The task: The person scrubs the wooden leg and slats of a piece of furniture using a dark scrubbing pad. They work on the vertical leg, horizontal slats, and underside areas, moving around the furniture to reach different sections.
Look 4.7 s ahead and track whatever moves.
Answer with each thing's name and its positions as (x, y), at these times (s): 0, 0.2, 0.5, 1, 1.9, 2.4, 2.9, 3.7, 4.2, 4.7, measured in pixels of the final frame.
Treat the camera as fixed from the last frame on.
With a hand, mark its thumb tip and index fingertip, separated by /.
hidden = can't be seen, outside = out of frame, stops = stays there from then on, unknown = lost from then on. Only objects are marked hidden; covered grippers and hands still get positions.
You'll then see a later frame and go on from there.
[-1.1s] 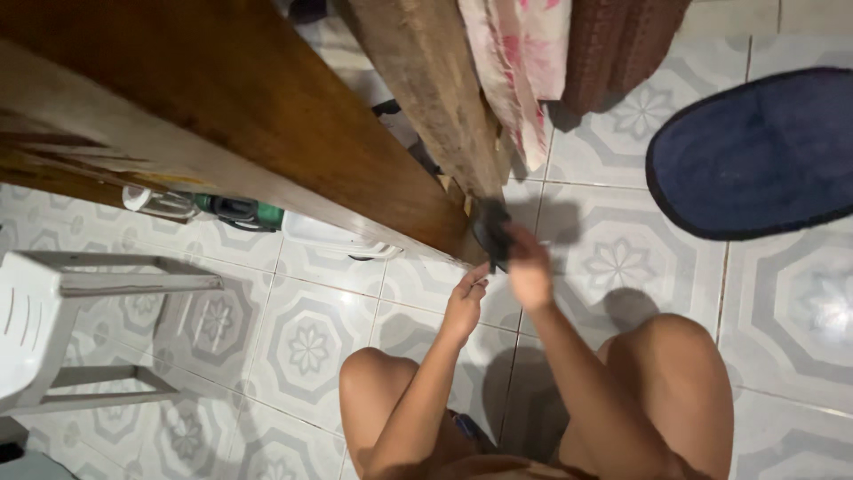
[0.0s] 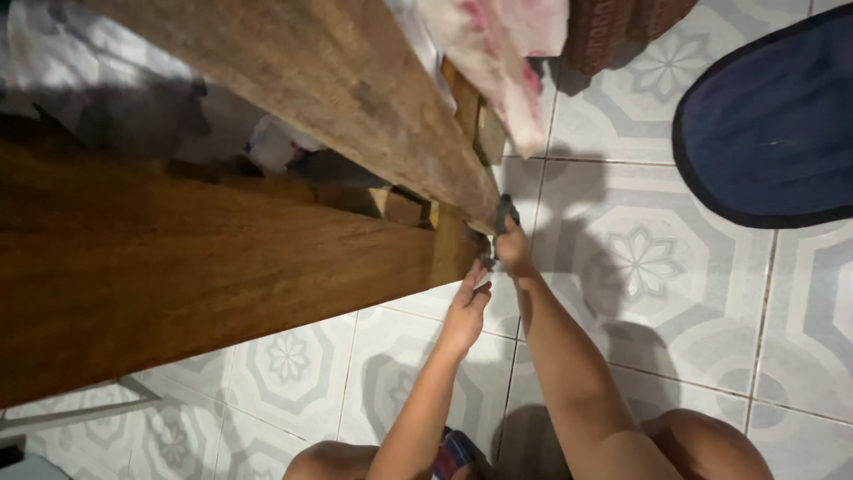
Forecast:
dark scrubbing pad: (505, 213) (503, 202) (487, 189) (498, 254) (466, 244) (492, 236) (473, 251) (425, 308) (459, 200) (488, 260)
left hand: (485, 294)/(477, 263) (484, 295)/(478, 264) (485, 287)/(489, 267) (485, 287)/(483, 265) (470, 283)/(471, 268) (467, 285)/(466, 262) (471, 285)/(466, 265) (476, 327)/(480, 302) (480, 377)/(489, 338) (484, 368)/(495, 317)
right hand: (502, 233)/(500, 207) (499, 228)/(499, 196) (502, 223)/(493, 196) (504, 250)/(499, 237) (470, 238)/(473, 224) (491, 240)/(492, 229) (474, 250)/(472, 237) (436, 309)/(436, 284) (450, 263)/(476, 220) (479, 287)/(484, 212)

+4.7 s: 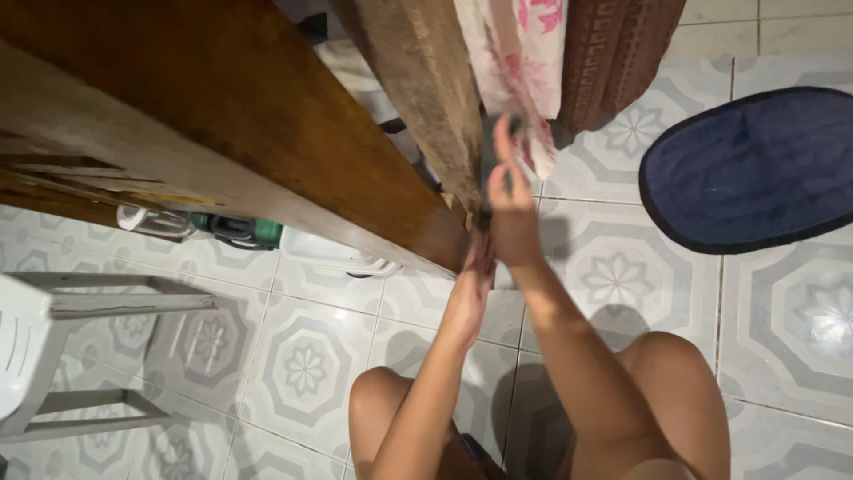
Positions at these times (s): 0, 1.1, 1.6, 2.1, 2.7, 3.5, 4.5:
dark scrubbing pad: (501, 157) (557, 169) (571, 218) (566, 231) (479, 159) (404, 159) (220, 208)
left hand: (477, 259)/(484, 235) (535, 278)/(542, 252) (535, 275)/(540, 252) (536, 278)/(539, 255) (517, 306)/(523, 285) (426, 303)/(433, 281) (355, 331)/(351, 291)
right hand: (495, 172)/(502, 130) (564, 202)/(541, 175) (586, 231)/(590, 189) (594, 224)/(580, 218) (488, 207)/(491, 152) (417, 186)/(416, 181) (195, 281)/(240, 186)

